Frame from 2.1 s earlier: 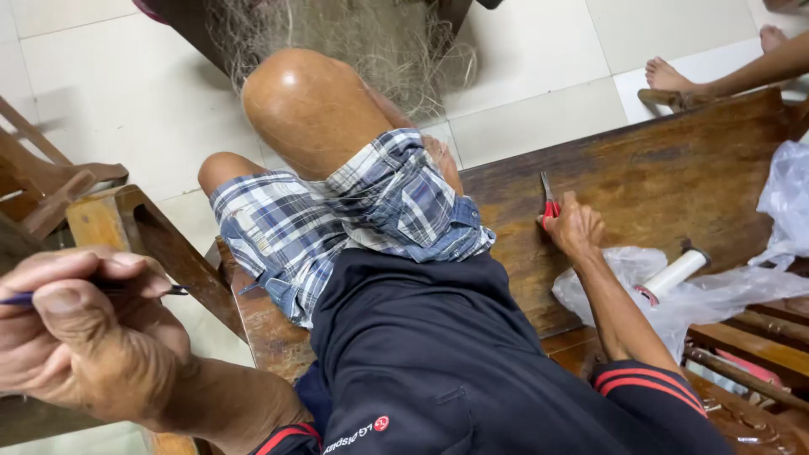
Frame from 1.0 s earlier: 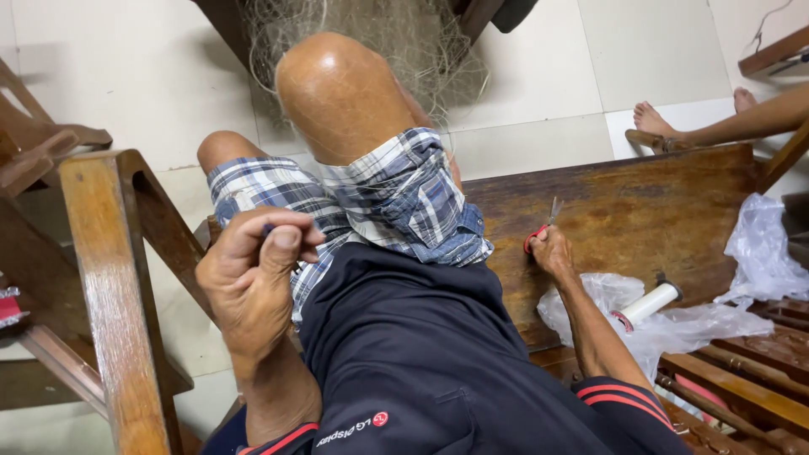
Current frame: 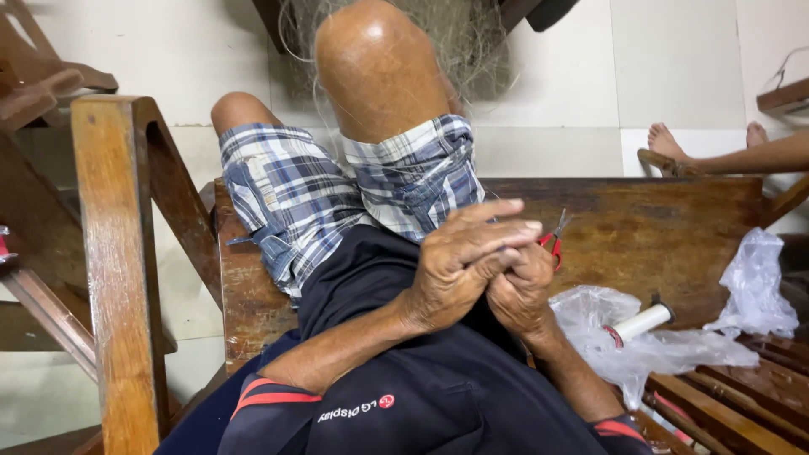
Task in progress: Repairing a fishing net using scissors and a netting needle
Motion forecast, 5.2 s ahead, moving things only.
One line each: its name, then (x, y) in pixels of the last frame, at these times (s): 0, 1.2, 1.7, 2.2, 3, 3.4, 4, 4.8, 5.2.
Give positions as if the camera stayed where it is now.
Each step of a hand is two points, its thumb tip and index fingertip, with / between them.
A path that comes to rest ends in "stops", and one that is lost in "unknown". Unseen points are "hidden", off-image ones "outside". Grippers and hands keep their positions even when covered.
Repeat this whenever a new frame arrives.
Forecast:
nylon fishing net: (442, 35) (442, 35) outside outside outside outside outside outside outside
left hand: (519, 258)/(530, 237) (323, 140)/(350, 143) (261, 116)/(259, 119) (110, 275)/(129, 242) (400, 255)/(423, 250) (509, 80)/(500, 44) outside outside (85, 24)/outside
right hand: (493, 249)/(487, 250) (509, 256)/(532, 258) (422, 261)/(380, 233) (460, 20)/outside (791, 120)/(753, 108) (774, 119)/(730, 104) (580, 135)/(691, 15) (680, 71)/outside (682, 114)/(792, 57)

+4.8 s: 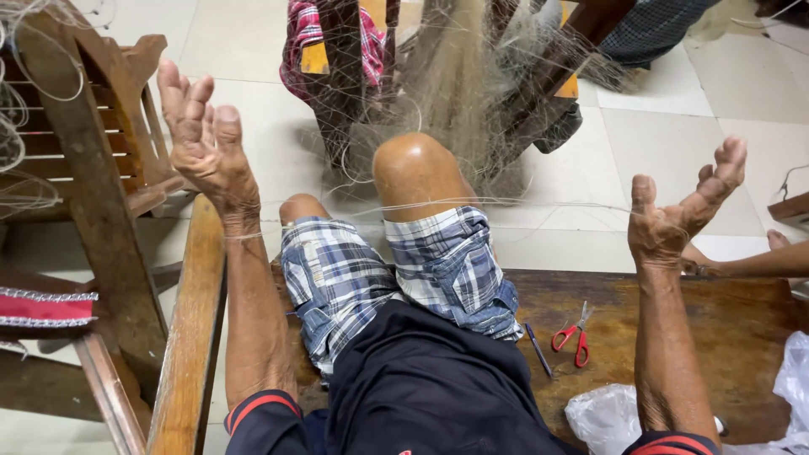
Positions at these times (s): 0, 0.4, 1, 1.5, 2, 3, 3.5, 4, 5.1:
nylon fishing net: (455, 88) (454, 89) (458, 93) (464, 97) (459, 99) (464, 101) (455, 102) stops
left hand: (224, 107)/(202, 75) (243, 139)/(210, 86) (256, 209)/(231, 128) (257, 215)/(243, 140) (277, 232)/(279, 159) (289, 177)/(208, 136) (284, 174)/(212, 142) (290, 211)/(217, 152) (287, 212)/(233, 157)
right hand: (641, 172)/(739, 142) (646, 201)/(724, 163) (609, 242)/(649, 189) (662, 238)/(633, 205) (664, 245)/(602, 193) (715, 267)/(648, 238) (700, 266)/(640, 244) (700, 263)/(641, 238) (711, 265)/(653, 242)

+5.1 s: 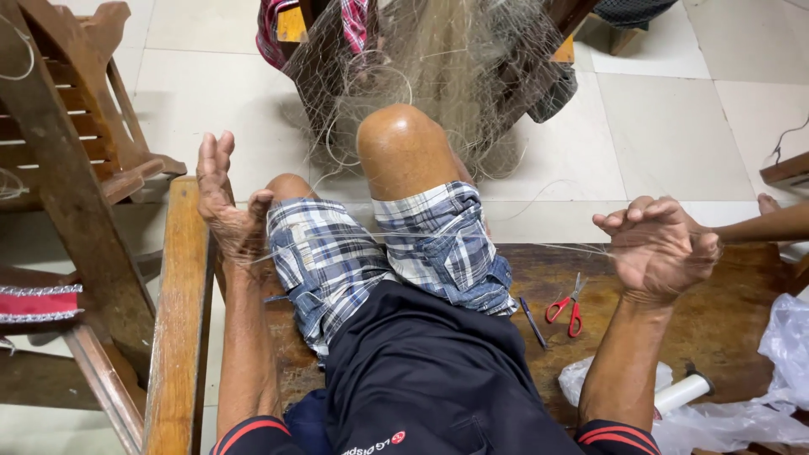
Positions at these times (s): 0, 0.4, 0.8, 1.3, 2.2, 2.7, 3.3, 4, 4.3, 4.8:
nylon fishing net: (442, 73) (455, 71) (457, 69) (489, 49) (458, 64) (434, 63) (443, 67) (456, 63) (458, 66) (465, 53)
left hand: (267, 196)/(205, 138) (300, 207)/(251, 163) (383, 247)/(358, 207) (430, 405)/(457, 333) (6, 323)/(18, 229) (40, 270)/(48, 193) (98, 220)/(122, 173) (202, 207)/(229, 218) (319, 230)/(327, 234) (469, 344)/(484, 320)
right hand: (712, 235)/(653, 213) (746, 285)/(682, 244) (727, 332)/(685, 263) (435, 278)/(462, 189) (519, 158)/(532, 125) (604, 165)/(624, 108) (575, 202)/(593, 145) (663, 172)/(657, 116) (644, 237)/(684, 146) (398, 165)/(406, 105)

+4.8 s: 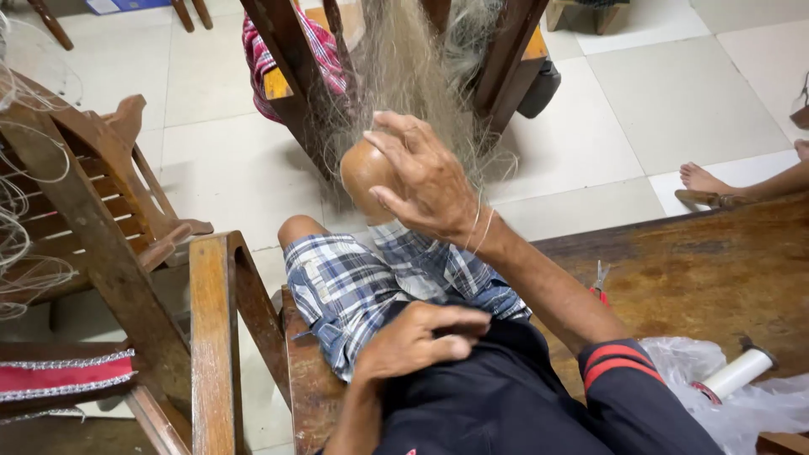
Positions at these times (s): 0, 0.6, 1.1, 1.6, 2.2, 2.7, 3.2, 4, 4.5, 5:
nylon fishing net: (411, 76) (405, 86) (402, 87) (393, 85) (406, 87) (436, 84) (421, 93) (416, 102) stops
left hand: (471, 347)/(488, 321) (284, 252)/(296, 193) (121, 325)/(127, 257) (155, 302)/(158, 260) (174, 289)/(173, 253) (241, 272)/(265, 252) (285, 298)/(319, 301) (164, 323)/(181, 245) (80, 329)/(81, 268) (138, 296)/(157, 244)
right hand: (373, 188)/(367, 133) (427, 185)/(420, 166) (540, 122)/(537, 106) (613, 103)/(647, 34) (578, 160)/(594, 108) (548, 226)/(573, 151) (370, 268)/(369, 208) (378, 243)/(379, 196) (527, 171)/(525, 142) (595, 160)/(586, 129)

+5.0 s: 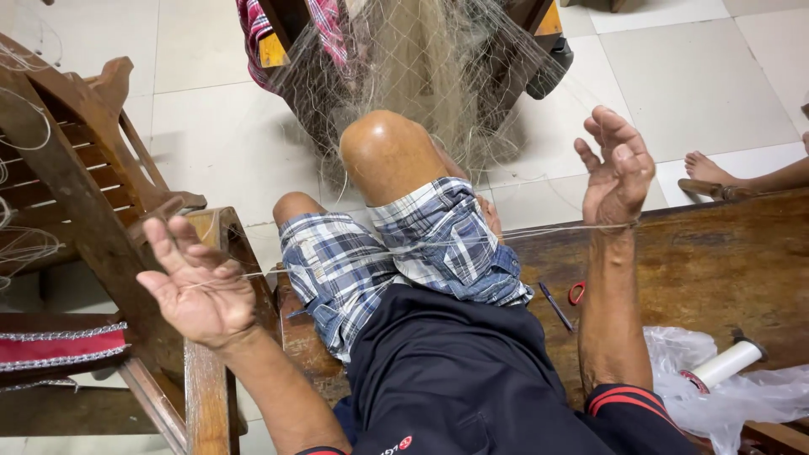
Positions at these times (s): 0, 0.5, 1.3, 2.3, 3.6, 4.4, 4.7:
nylon fishing net: (423, 73) (425, 68) (421, 66) (423, 75) (421, 92) (416, 92) (425, 98)
left hand: (130, 274)/(148, 221) (174, 221)/(184, 194) (303, 234)/(319, 249) (401, 312)/(395, 257) (212, 245)/(233, 207) (317, 256)/(360, 274) (341, 295)/(452, 257)
right hand: (613, 148)/(605, 114) (709, 141)/(727, 79) (447, 285)/(456, 220) (290, 252)/(257, 187) (625, 165)/(602, 163) (539, 281)/(499, 252) (459, 328)/(423, 281)

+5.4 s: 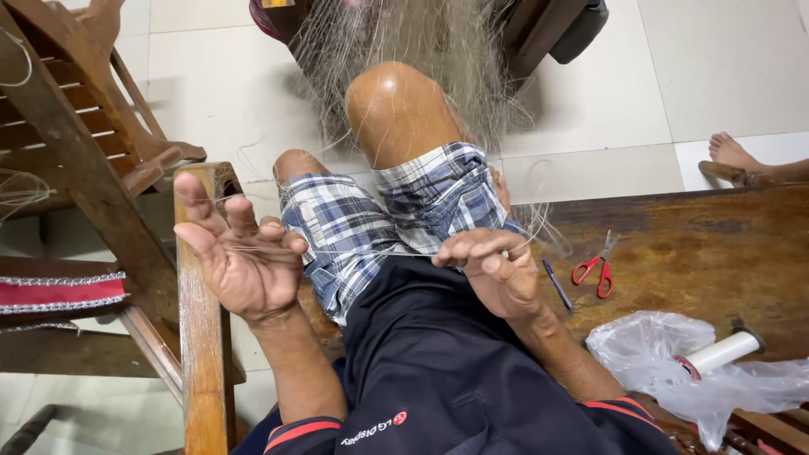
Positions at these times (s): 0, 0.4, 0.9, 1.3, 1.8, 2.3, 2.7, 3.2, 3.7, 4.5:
nylon fishing net: (411, 43) (408, 44) (414, 52) (450, 79) (463, 84) (469, 78) (484, 84) stops
left hand: (179, 233)/(185, 182) (124, 221)/(129, 167) (138, 212)/(169, 166) (148, 212)/(189, 180) (245, 213)/(266, 199) (294, 212)/(321, 198) (388, 285)/(423, 218) (436, 223)/(452, 232) (418, 206)/(432, 206) (422, 203)/(434, 208)
right hand: (484, 261)/(473, 255) (520, 235)/(504, 243) (513, 220)/(497, 225) (514, 209)/(494, 212) (480, 249)/(484, 242) (489, 238)/(475, 232) (568, 211)/(549, 210) (562, 208)/(545, 206) (543, 200)/(526, 183) (469, 223)/(467, 217)

